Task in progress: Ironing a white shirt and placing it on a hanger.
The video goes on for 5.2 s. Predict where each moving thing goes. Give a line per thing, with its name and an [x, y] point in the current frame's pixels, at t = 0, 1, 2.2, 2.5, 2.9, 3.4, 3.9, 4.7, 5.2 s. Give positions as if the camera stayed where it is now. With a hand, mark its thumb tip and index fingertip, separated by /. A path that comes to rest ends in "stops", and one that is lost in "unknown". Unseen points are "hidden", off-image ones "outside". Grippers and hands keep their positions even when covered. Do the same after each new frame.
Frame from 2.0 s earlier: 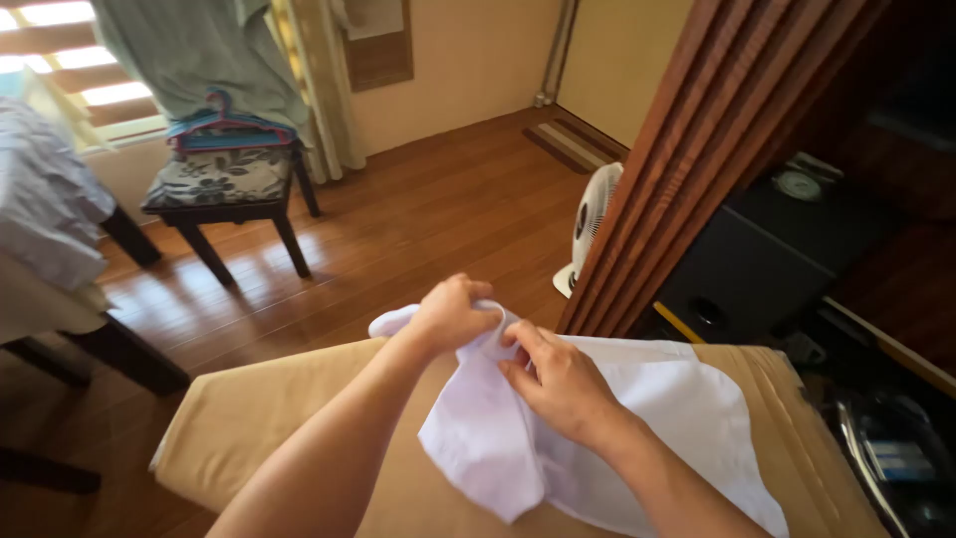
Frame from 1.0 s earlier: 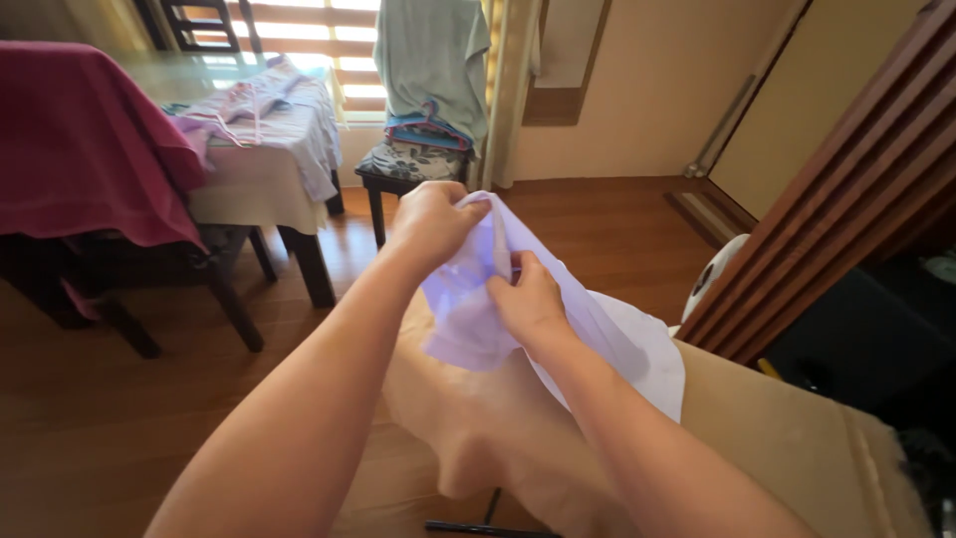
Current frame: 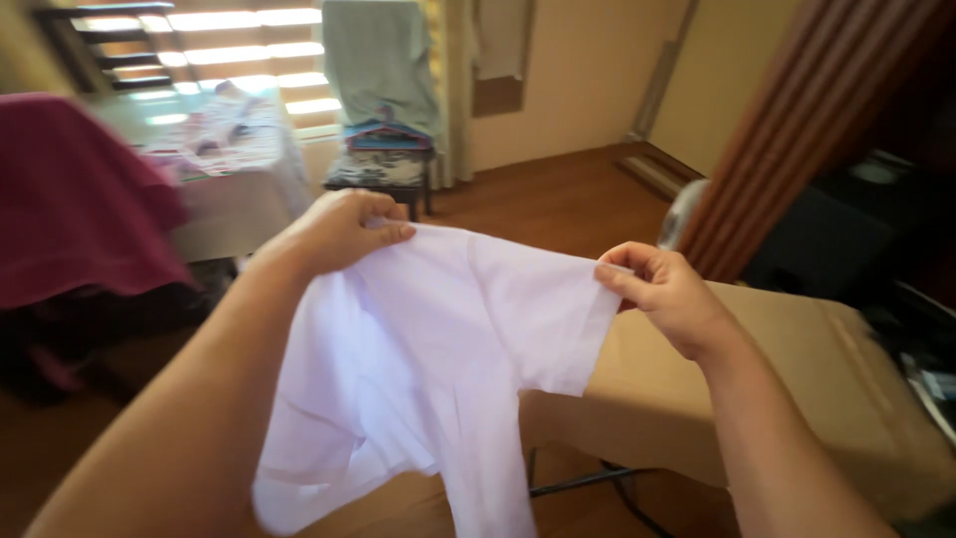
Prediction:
white short-sleeved shirt: [426, 359] [577, 369] [488, 367] [454, 360] [467, 374] [528, 415] [538, 418] [548, 422] [543, 424]
black and chrome iron: [937, 396] [937, 396] [937, 396] [937, 396] [902, 374] [787, 381] [713, 320] [704, 327] [694, 318]
left hand: [406, 231]/[399, 224] [624, 283]/[617, 276] [636, 326]/[639, 295] [611, 319]/[602, 293] [567, 309]/[557, 289] [569, 315]/[568, 315] [567, 328]/[563, 325] [561, 328]/[559, 334] [562, 322]/[560, 328]
right hand: [600, 273]/[598, 278] [718, 341]/[730, 326] [721, 331]/[728, 314] [795, 330]/[817, 305] [885, 354]/[912, 345] [748, 366]/[760, 386] [668, 310]/[677, 337] [656, 314]/[669, 346] [650, 308]/[663, 339]

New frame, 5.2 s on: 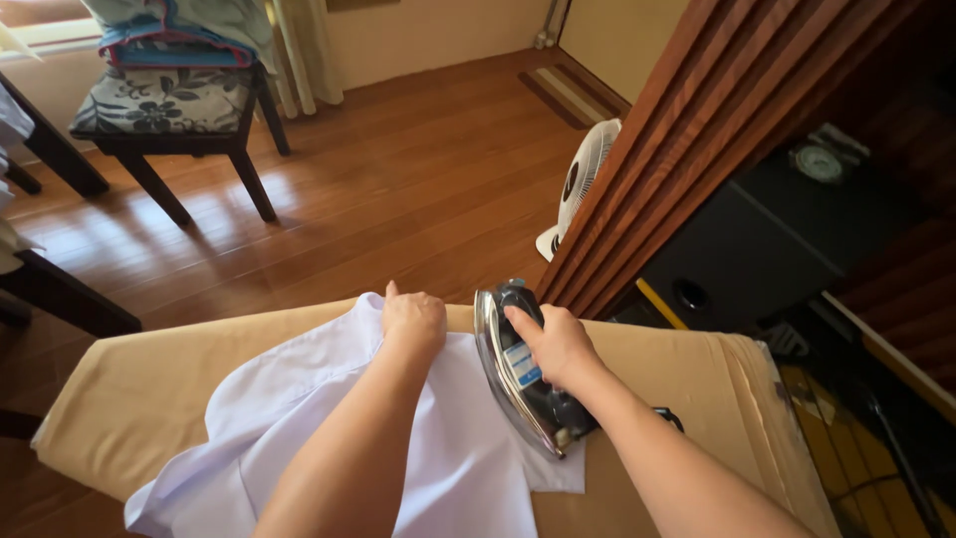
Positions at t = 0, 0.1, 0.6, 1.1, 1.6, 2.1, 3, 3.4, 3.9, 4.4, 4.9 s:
white short-sleeved shirt: [411, 441] [413, 437] [414, 435] [410, 432] [413, 426] [423, 425] [428, 413] [427, 412] [429, 408] [429, 404] [426, 401]
black and chrome iron: [529, 369] [539, 394] [553, 404] [567, 397] [610, 377] [611, 375] [640, 428] [643, 358] [642, 369] [641, 410] [630, 436]
left hand: [429, 319]/[430, 323] [427, 318]/[429, 323] [430, 315]/[432, 324] [429, 316]/[433, 326] [435, 316]/[438, 321] [441, 317]/[445, 323] stops
right hand: [510, 314]/[529, 345] [518, 336]/[537, 370] [538, 355]/[551, 380] [545, 350]/[556, 363] [616, 324]/[610, 364] [616, 326]/[622, 374] [632, 389]/[643, 446] [624, 313]/[628, 356] [628, 324]/[634, 372] [631, 375]/[639, 427] [634, 405]/[643, 461]

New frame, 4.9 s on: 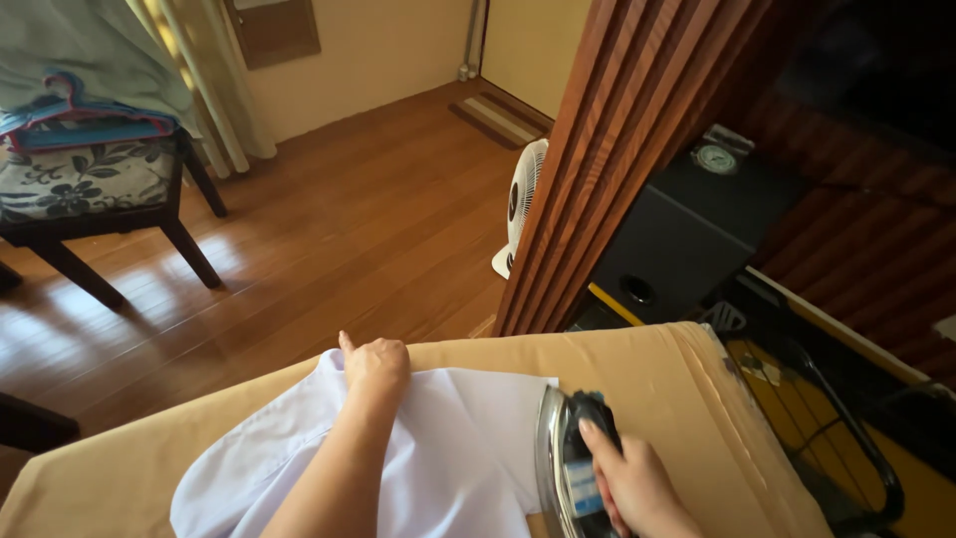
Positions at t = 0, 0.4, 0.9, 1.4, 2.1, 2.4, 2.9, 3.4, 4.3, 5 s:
white short-sleeved shirt: [385, 460] [372, 460] [372, 463] [375, 460] [374, 466] [374, 461] [381, 462] [379, 480] outside outside
black and chrome iron: [583, 475] [561, 417] [479, 382] [475, 380] [549, 376] [546, 473] [512, 408] [672, 434] hidden hidden
left hand: [386, 359]/[391, 367] [373, 357]/[378, 363] [371, 370]/[375, 367] [372, 361]/[376, 364] [373, 361]/[377, 368] [378, 360]/[382, 366] [381, 361]/[385, 368] [392, 370]/[396, 370] [42, 523]/[32, 513] unknown
right hand: [588, 418]/[607, 471] [555, 351]/[578, 404] [461, 338]/[493, 368] [453, 333]/[484, 362] [534, 312]/[555, 347] [559, 426]/[575, 449] [481, 343]/[504, 369] [632, 356]/[653, 380] [322, 422]/[325, 404] outside

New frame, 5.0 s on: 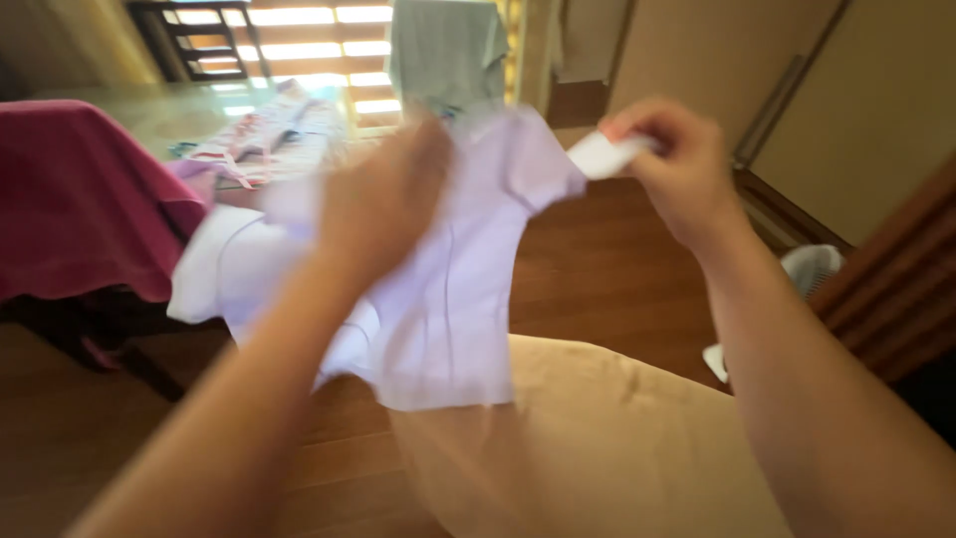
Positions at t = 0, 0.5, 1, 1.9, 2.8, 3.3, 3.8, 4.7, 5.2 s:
white short-sleeved shirt: [411, 284] [456, 402] [468, 400] [444, 382] [450, 388] [467, 378] [463, 375] stops
black and chrome iron: outside outside [887, 422] [682, 309] [675, 322] [667, 313] [684, 336] [659, 332] [658, 338]
left hand: [441, 160]/[433, 153] [589, 520]/[594, 507] [579, 428]/[572, 426] [518, 361]/[521, 363] [510, 351]/[515, 358] [596, 449]/[559, 432] [570, 440]/[556, 434] [568, 439]/[550, 432] [569, 447]/[550, 442]
right hand: [622, 153]/[613, 136] [810, 414]/[823, 392] [796, 430]/[802, 473] [657, 390]/[660, 419] [651, 375]/[666, 416] [628, 335]/[643, 370] [643, 351]/[655, 391] [614, 335]/[630, 373] [622, 347]/[632, 378]

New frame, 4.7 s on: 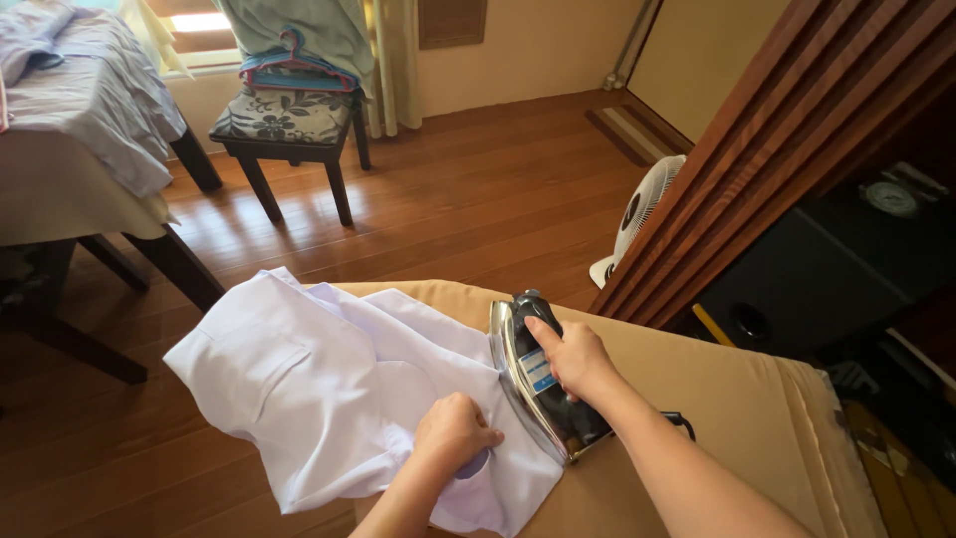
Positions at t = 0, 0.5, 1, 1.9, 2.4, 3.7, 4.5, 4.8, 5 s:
white short-sleeved shirt: [363, 396] [358, 400] [352, 404] [389, 386] [346, 387] [400, 345] [187, 288] [86, 314] [46, 322]
black and chrome iron: [544, 377] [550, 381] [629, 424] [689, 499] [868, 519] outside hidden hidden hidden
left hand: [496, 440]/[478, 434] [498, 450]/[478, 446] [496, 457]/[478, 452] [543, 440]/[517, 420] [552, 457]/[529, 441] [495, 401]/[480, 382] outside outside outside
right hand: [533, 320]/[555, 360] [543, 332]/[558, 365] [626, 371]/[649, 418] [673, 423]/[685, 469] [835, 430]/[847, 485] [489, 512]/[508, 486] [185, 220]/[177, 216] outside/[10, 146] outside

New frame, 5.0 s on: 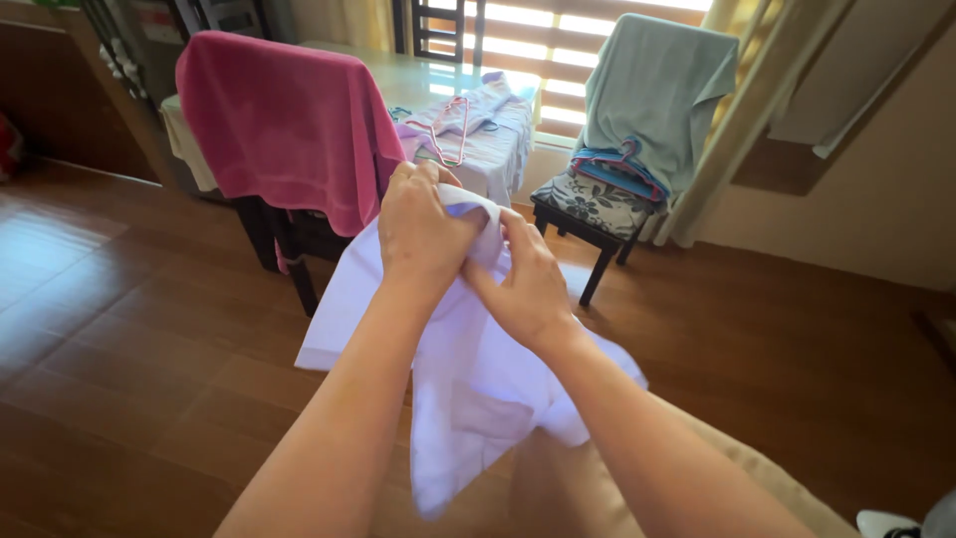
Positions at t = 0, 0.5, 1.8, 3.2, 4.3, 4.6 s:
white short-sleeved shirt: [471, 359] [473, 274] [475, 329] [531, 265] [556, 361] [566, 397]
left hand: [480, 210]/[451, 188] [461, 101]/[447, 81] [484, 218]/[489, 216] [447, 191]/[456, 179] [462, 385]/[470, 376] [468, 472]/[476, 466]
right hand: [465, 263]/[494, 211] [486, 159]/[479, 153] [501, 275]/[506, 272] [659, 219]/[659, 206] [676, 376]/[656, 380] [620, 380]/[618, 380]

